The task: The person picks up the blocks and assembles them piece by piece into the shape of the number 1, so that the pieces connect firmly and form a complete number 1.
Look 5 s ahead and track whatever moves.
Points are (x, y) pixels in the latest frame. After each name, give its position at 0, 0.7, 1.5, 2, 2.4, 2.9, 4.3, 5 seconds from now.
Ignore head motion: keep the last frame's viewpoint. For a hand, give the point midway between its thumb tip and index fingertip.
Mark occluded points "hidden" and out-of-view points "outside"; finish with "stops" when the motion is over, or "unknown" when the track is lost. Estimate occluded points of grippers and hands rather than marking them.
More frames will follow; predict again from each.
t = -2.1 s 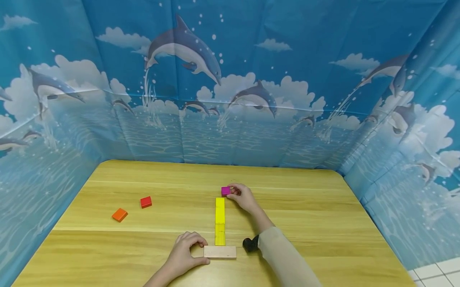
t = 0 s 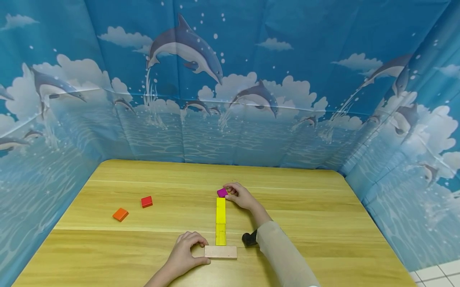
left hand: (217, 253) (217, 253) (217, 254) (208, 237) (192, 224) (150, 215) (127, 217) (126, 220)

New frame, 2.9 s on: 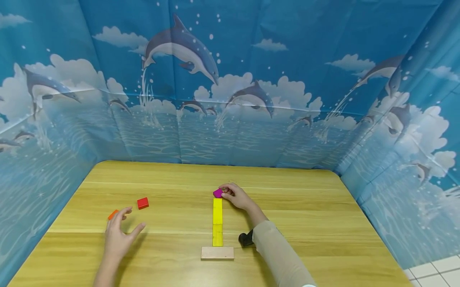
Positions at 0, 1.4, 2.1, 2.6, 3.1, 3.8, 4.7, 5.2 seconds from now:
orange square block: (114, 214) (114, 214) (115, 218) (116, 218) (115, 215) (136, 203) (171, 196) (186, 194)
left hand: (146, 216) (123, 219) (121, 221) (121, 221) (121, 218) (142, 207) (177, 198) (192, 196)

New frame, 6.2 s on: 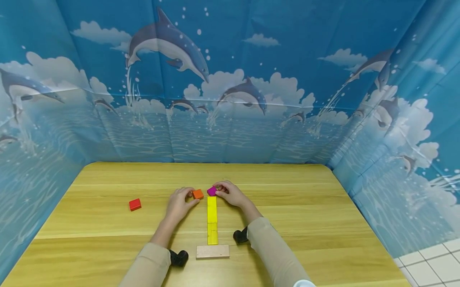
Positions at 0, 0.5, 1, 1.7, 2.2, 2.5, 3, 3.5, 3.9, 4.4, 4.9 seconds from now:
left hand: (205, 196) (209, 195) (210, 197) (209, 197) (209, 197) (210, 197) (209, 197) (209, 197) (200, 196) (180, 195) (159, 197)

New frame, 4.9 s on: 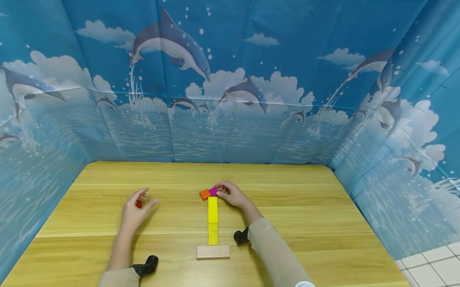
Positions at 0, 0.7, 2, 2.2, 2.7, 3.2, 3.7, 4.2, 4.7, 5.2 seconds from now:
red square block: (138, 204) (138, 204) (138, 204) (138, 204) (136, 202) (136, 202) (137, 200) (146, 197) (161, 196) (177, 196)
left hand: (160, 194) (142, 198) (140, 204) (140, 204) (140, 203) (140, 204) (141, 202) (150, 200) (167, 199) (182, 198)

